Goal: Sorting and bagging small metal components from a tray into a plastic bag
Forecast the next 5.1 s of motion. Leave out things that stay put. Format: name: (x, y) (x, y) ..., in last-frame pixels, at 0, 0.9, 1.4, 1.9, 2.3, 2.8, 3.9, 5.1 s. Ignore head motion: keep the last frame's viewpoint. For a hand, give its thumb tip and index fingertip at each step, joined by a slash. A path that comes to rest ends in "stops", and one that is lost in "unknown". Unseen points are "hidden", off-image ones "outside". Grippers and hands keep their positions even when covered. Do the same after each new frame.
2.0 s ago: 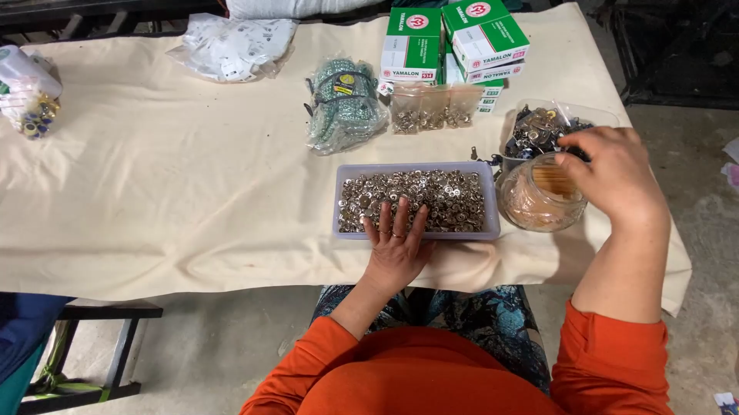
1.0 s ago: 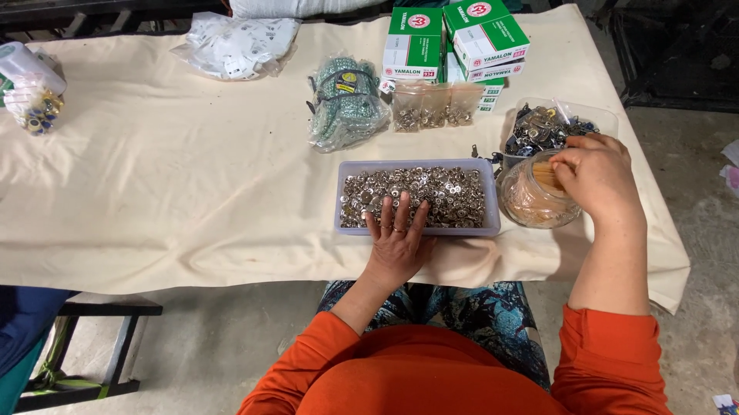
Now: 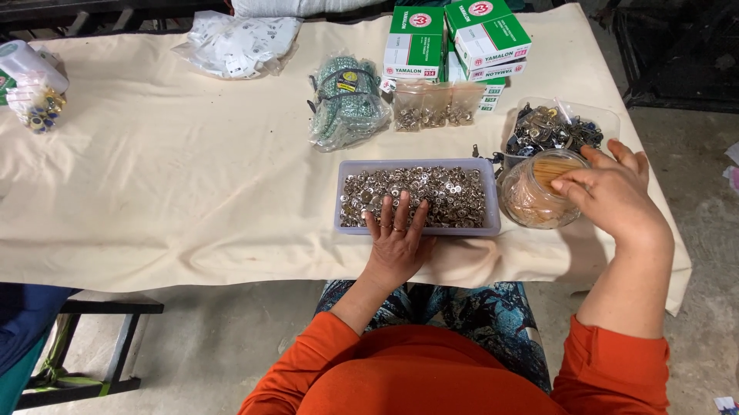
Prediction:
small clear plastic bag: hidden (563, 175) (443, 160) (386, 185) (370, 202) (394, 216) (422, 230) (420, 261)
small clear plastic bag: hidden hidden (472, 166) (437, 187) (566, 159) (536, 185) (548, 187) (548, 187)
left hand: (435, 235)/(426, 204) (433, 234)/(425, 204) (450, 228)/(434, 183) (363, 175)/(369, 161) (367, 187)/(369, 184) (404, 208)/(404, 208) (416, 221)/(426, 222) (423, 281)/(430, 273)
right hand: (558, 183)/(556, 182) (590, 158)/(593, 158) (497, 147)/(489, 151) (454, 175)/(450, 160) (580, 178)/(558, 166) (540, 175)/(549, 173) (433, 225)/(427, 223) (423, 274)/(404, 272)

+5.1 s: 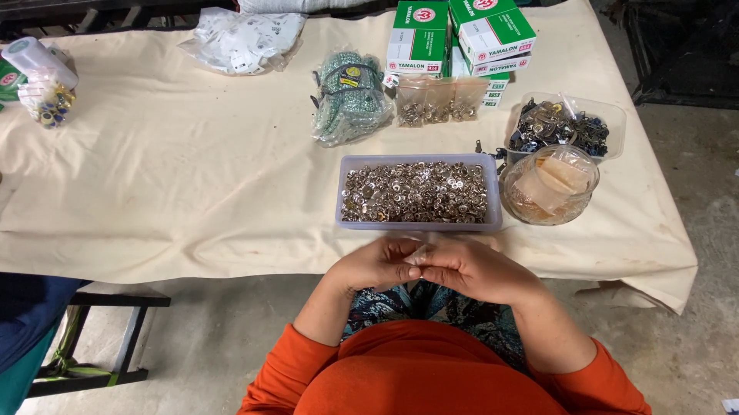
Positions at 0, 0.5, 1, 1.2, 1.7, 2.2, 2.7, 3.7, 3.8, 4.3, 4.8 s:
small clear plastic bag: (417, 255) (383, 227) (374, 180) (395, 183) (396, 191) stops
left hand: (421, 275)/(428, 267) (389, 243)/(399, 210) (387, 193)/(373, 157) (410, 198)/(395, 165) (412, 203)/(400, 169) stops
right hand: (419, 267)/(401, 265) (416, 192)/(403, 186) (418, 205)/(411, 199) (436, 189)/(425, 184) (442, 181)/(434, 173) (446, 174)/(436, 173) (425, 176)/(414, 169) (445, 197)/(441, 187) (444, 190)/(438, 182) (440, 171)/(431, 166) (422, 171)/(408, 169)

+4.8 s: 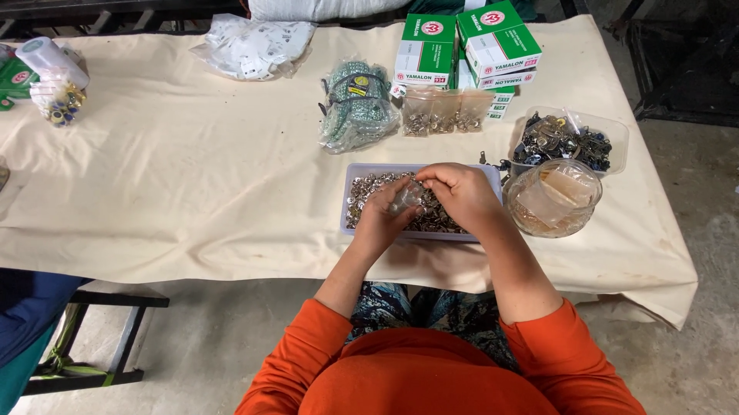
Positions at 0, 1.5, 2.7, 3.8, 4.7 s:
right hand: (431, 181)/(417, 179) (435, 182)/(425, 177) (417, 186)/(410, 182) (450, 188)/(445, 182) (441, 195)/(437, 190)

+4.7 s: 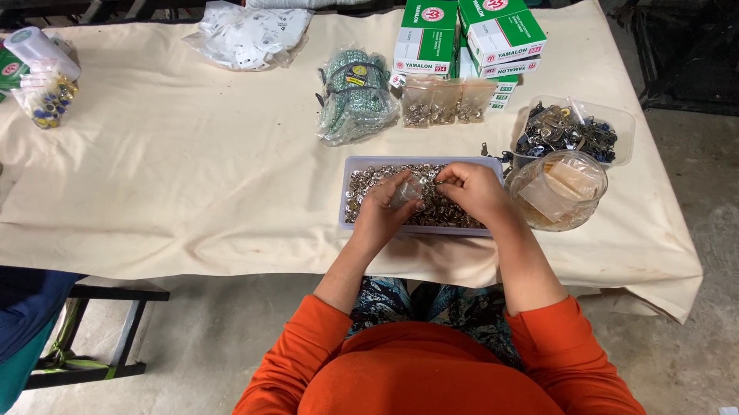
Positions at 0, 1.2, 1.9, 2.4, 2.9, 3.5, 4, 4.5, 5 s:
right hand: (443, 188)/(438, 182) (439, 192)/(434, 191) (432, 174)/(424, 172) (431, 173)/(421, 169) (448, 205)/(446, 196) (449, 174)/(444, 169) (434, 173)/(426, 168) (423, 174)/(416, 170) (448, 200)/(440, 190)

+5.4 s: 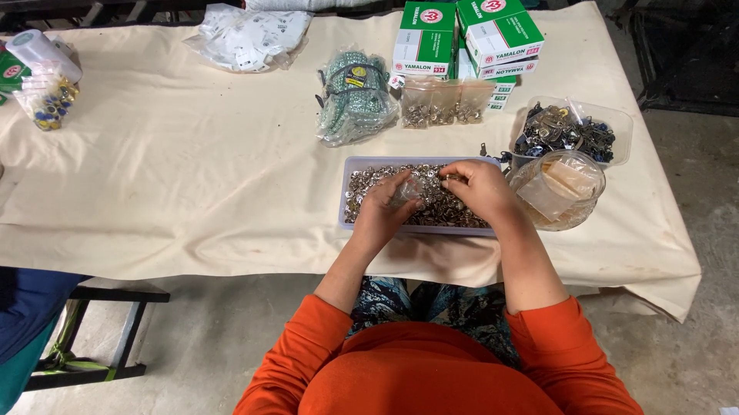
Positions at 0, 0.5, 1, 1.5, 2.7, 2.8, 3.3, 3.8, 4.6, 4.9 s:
right hand: (448, 181)/(443, 172) (424, 183)/(417, 175) (422, 181)/(415, 171) (413, 178)/(408, 173) (440, 174)/(437, 171) (428, 171)/(421, 168) (423, 174)/(415, 169) (436, 190)/(432, 189) (427, 172)/(422, 166) (437, 184)/(432, 176)

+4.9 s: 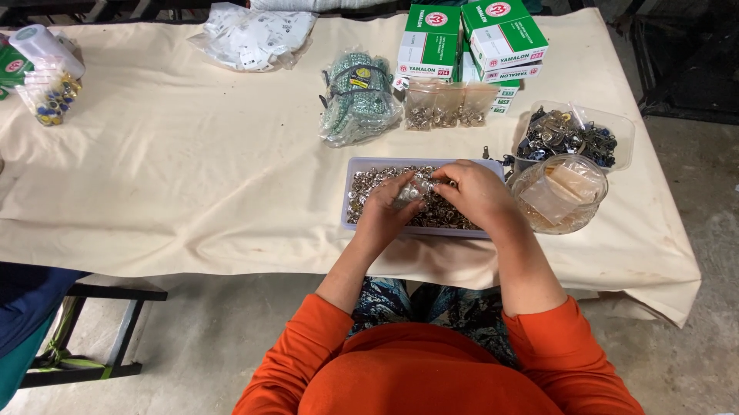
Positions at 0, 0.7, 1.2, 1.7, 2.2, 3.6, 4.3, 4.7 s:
right hand: (440, 184)/(436, 176) (455, 177)/(448, 176) (449, 175)/(440, 169) (455, 171)/(453, 168) (428, 178)/(421, 172) (447, 185)/(441, 181) (434, 168)/(427, 164) (438, 187)/(417, 185)

